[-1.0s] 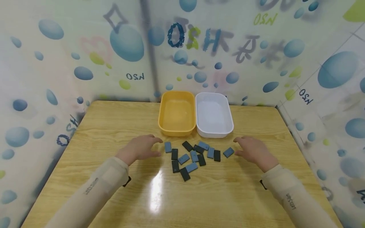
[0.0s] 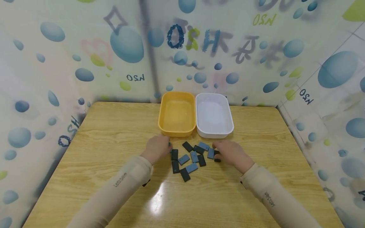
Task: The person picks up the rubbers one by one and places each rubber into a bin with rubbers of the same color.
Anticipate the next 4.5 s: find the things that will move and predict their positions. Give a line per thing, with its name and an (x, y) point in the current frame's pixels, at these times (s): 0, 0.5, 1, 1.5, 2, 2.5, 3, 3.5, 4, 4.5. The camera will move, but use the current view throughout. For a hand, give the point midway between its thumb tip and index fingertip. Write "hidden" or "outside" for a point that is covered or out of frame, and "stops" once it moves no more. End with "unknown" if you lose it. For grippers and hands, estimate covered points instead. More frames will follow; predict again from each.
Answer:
blue rubber: (170, 145) hidden hidden hidden (172, 146) (171, 136) (171, 127) (174, 121) (174, 121) hidden
left hand: (165, 147) (167, 146) (166, 146) (166, 146) (168, 149) (169, 138) (169, 128) (172, 122) (172, 121) (172, 124)
right hand: (211, 154) (207, 153) (205, 154) (206, 154) (205, 154) stops

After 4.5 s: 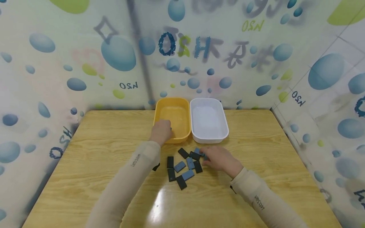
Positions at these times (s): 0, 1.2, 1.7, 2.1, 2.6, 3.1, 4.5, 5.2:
left hand: (166, 130) (164, 130) (166, 120) (163, 124) (155, 139) (153, 151) (156, 156) (160, 157)
right hand: (198, 158) (200, 158) (202, 157) (206, 153) (211, 155) (208, 159) (208, 163) (210, 162)

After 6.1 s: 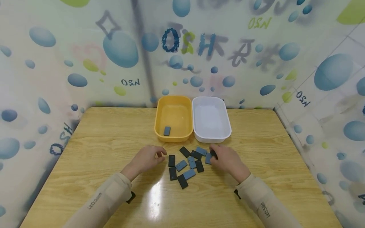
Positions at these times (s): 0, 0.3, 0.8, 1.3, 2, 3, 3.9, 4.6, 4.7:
black rubber: (214, 154) (211, 151) (210, 146) (209, 130) (206, 125) (200, 127) (198, 126) (200, 130) (200, 130)
right hand: (209, 156) (206, 152) (205, 147) (206, 130) (202, 125) (196, 129) (195, 129) (200, 124) (200, 125)

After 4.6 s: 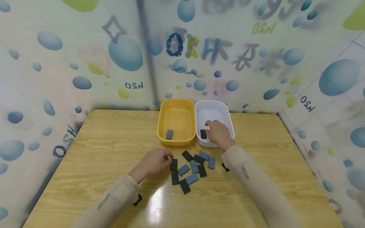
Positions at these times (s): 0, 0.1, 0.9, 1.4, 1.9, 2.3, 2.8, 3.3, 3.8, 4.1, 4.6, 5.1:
blue rubber: (184, 170) (184, 170) (184, 170) (184, 170) (184, 170) (185, 168) (186, 168) (186, 168) (186, 167) (186, 167) (186, 164) (185, 161)
left hand: (169, 161) (170, 161) (179, 162) (185, 165) (186, 168) (185, 169) (186, 170) (185, 170) (186, 170) (186, 169) (185, 167) (185, 165)
right hand: (203, 127) (203, 129) (203, 144) (205, 156) (203, 161) stops

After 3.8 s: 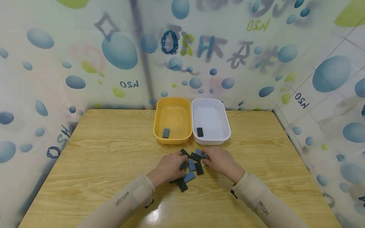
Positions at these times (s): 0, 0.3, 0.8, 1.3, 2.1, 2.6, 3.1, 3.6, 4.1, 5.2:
blue rubber: (183, 166) (183, 165) (182, 163) (181, 160) (178, 143) (175, 133) (173, 123) (175, 127) hidden hidden
left hand: (182, 168) (183, 167) (182, 165) (181, 163) (178, 144) (175, 134) (172, 124) (173, 129) (170, 132) (171, 131)

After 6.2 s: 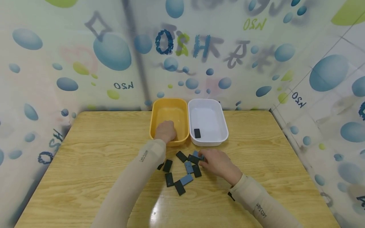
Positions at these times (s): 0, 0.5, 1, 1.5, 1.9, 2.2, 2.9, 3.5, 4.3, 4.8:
left hand: (168, 132) (169, 130) (166, 120) (167, 127) (168, 135) (168, 143) (166, 156) (161, 160) (159, 163) (160, 164)
right hand: (196, 161) (196, 161) (196, 161) (196, 161) (196, 161) (196, 161) (198, 160) (206, 154) (197, 160) (188, 161)

